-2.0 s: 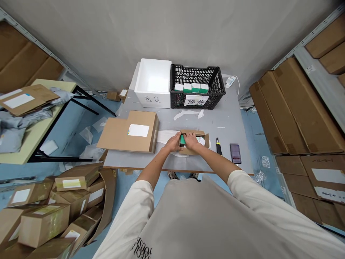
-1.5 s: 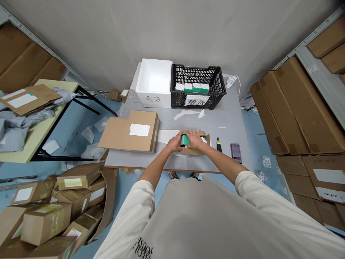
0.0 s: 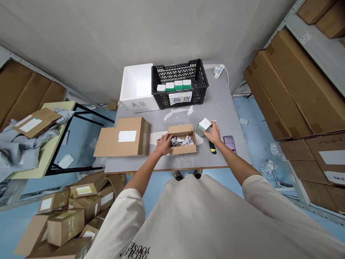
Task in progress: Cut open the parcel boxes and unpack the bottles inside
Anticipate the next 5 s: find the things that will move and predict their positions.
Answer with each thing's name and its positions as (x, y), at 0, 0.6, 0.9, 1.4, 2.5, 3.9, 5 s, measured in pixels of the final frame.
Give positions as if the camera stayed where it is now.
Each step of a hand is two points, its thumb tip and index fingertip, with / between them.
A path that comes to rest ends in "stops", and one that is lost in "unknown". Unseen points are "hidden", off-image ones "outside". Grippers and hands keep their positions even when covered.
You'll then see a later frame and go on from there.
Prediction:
small brown cardboard box with paper filling: (182, 140) (180, 140) (179, 140) (166, 123) (162, 121) stops
green and white product box: (203, 127) (203, 129) (203, 129) (203, 129) (200, 129) (191, 139) (193, 139)
left hand: (172, 150)/(173, 136) (172, 150)/(174, 148) (171, 149)/(175, 148) (159, 134)/(163, 129) (194, 134)/(196, 127) (190, 145)/(190, 134) (191, 145)/(195, 137)
right hand: (204, 132)/(210, 122) (192, 147)/(190, 144) (191, 147)/(189, 147) (178, 129)/(176, 129) (201, 130)/(205, 121) (196, 141)/(191, 136) (200, 136)/(197, 129)

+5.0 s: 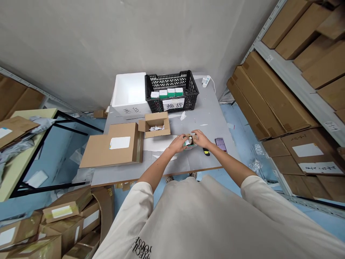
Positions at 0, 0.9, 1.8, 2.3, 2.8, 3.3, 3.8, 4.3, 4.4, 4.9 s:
green and white product box: (188, 142) (185, 142) (186, 143) (186, 141) (185, 139) (184, 139) (180, 139) (181, 139) (183, 139) (182, 145)
light blue bottle: hidden (186, 140) (188, 138) (199, 120) (198, 137) (198, 136) (198, 136) (199, 135) (199, 131) (189, 125)
left hand: (186, 147)/(190, 139) (186, 148)/(185, 141) (186, 147)/(182, 130) (183, 145)/(182, 131) (181, 145)/(181, 132) (181, 146)/(182, 133) (178, 145)/(178, 132) (182, 139)/(183, 130) (188, 136)/(188, 129) (192, 130)/(188, 126)
right hand: (195, 138)/(191, 132) (188, 143)/(189, 142) (191, 137)/(191, 132) (207, 118)/(210, 111) (201, 137)/(201, 133) (190, 143)/(186, 133) (191, 141)/(188, 130) (200, 134)/(200, 130) (200, 127)/(199, 121) (193, 122)/(196, 111)

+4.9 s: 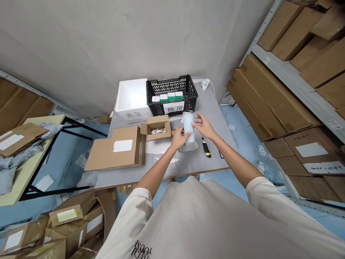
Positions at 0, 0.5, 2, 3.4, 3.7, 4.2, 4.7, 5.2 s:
left hand: (191, 132)/(187, 128) (188, 132)/(185, 124) (187, 129)/(184, 121) (189, 131)/(184, 123) (186, 129)/(182, 122) (187, 131)/(184, 123) (182, 126)/(185, 125) (184, 128)/(181, 126)
right hand: (192, 123)/(195, 113) (188, 128)/(189, 125) (190, 126)/(192, 122) (190, 124)/(191, 121) (189, 125)/(192, 121) (189, 125)/(191, 122) (189, 125)/(190, 122) (186, 128)/(187, 124)

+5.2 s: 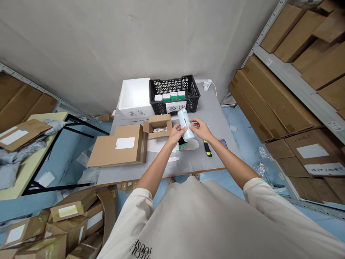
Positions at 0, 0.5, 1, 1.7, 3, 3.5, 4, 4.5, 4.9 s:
light blue bottle: (185, 124) (187, 127) (188, 129) (179, 131) (182, 136) (182, 140) (182, 140) hidden hidden
left hand: (187, 126)/(184, 124) (191, 136)/(186, 123) (184, 138)/(183, 130) (175, 145)/(174, 141) (175, 145)/(174, 141) (175, 145)/(175, 141) (177, 141)/(175, 139) (177, 141)/(177, 137) (182, 145)/(180, 138)
right hand: (189, 126)/(189, 122) (188, 128)/(187, 113) (187, 126)/(189, 116) (180, 130)/(184, 121) (180, 140)/(182, 131) (179, 145)/(183, 136) (186, 139)/(186, 135) (187, 139)/(184, 136) (185, 142)/(184, 137)

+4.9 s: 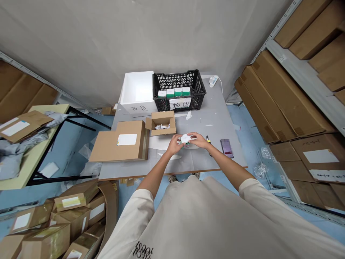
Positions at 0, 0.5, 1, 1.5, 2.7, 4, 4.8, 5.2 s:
small brown cardboard box with paper filling: (163, 124) (163, 124) (163, 124) (163, 124) (163, 124) (162, 125) (157, 116) (105, 128)
green and white product box: (185, 140) (186, 139) (186, 139) (187, 132) (195, 89) stops
left hand: (185, 144)/(183, 136) (183, 144)/(183, 137) (183, 144)/(183, 137) (178, 139)/(181, 134) (192, 110)/(193, 106) (157, 133)/(159, 131) (150, 132)/(155, 127) (100, 150)/(104, 141)
right hand: (189, 142)/(187, 136) (189, 141)/(187, 136) (187, 145)/(186, 139) (191, 136)/(190, 130) (197, 92)/(196, 87) (172, 132)/(171, 129) (171, 123)/(170, 121) (122, 131)/(122, 128)

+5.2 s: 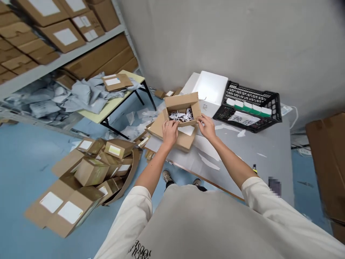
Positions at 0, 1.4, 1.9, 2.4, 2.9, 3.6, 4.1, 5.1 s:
long cardboard parcel with white label: (184, 135) (186, 130) (208, 137) (223, 148) (222, 148) (223, 149) (223, 150) (225, 151)
left hand: (176, 128)/(181, 123) (175, 132)/(177, 127) (199, 142)/(201, 137) (213, 153)/(216, 146) (217, 167)/(224, 156) (208, 151)/(210, 140) (212, 142)/(213, 134) (214, 144)/(211, 135)
right hand: (199, 122)/(196, 118) (190, 136)/(194, 129) (217, 147)/(222, 138) (232, 159)/(237, 152) (235, 145)/(236, 139) (248, 152)/(250, 150) (246, 154)/(250, 146) (246, 159)/(254, 153)

